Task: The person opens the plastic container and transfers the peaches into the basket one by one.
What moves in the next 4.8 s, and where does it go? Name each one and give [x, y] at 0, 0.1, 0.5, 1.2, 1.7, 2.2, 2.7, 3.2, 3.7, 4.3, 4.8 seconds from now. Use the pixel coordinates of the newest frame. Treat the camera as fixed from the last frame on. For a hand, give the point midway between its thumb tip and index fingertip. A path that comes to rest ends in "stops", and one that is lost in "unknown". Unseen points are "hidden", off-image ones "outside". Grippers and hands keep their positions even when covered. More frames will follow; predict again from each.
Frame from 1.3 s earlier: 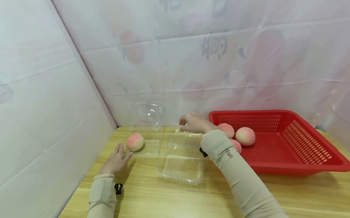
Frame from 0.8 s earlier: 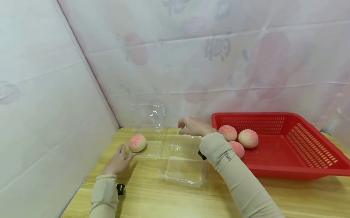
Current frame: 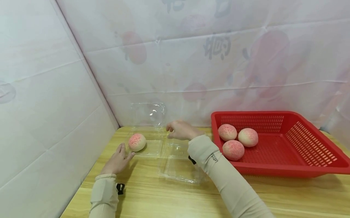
pink and cream peach: [137, 142] [137, 142] [137, 142] [137, 142] [137, 142] [136, 142] [138, 143] [145, 145] [148, 144] [146, 140] [151, 137]
right hand: [172, 135] [170, 136] [164, 138] [151, 143] [145, 144] [139, 146] [138, 144] [143, 144] [148, 144] [146, 141] [151, 138]

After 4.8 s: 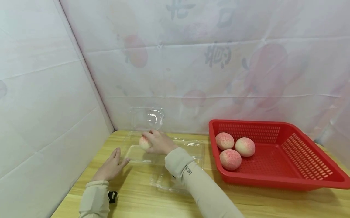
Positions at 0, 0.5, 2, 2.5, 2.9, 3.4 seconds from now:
pink and cream peach: [147, 142] [153, 140] [172, 131] [173, 131] [176, 130] [183, 129]
right hand: [147, 144] [153, 141] [174, 132] [175, 132] [178, 132] [185, 130]

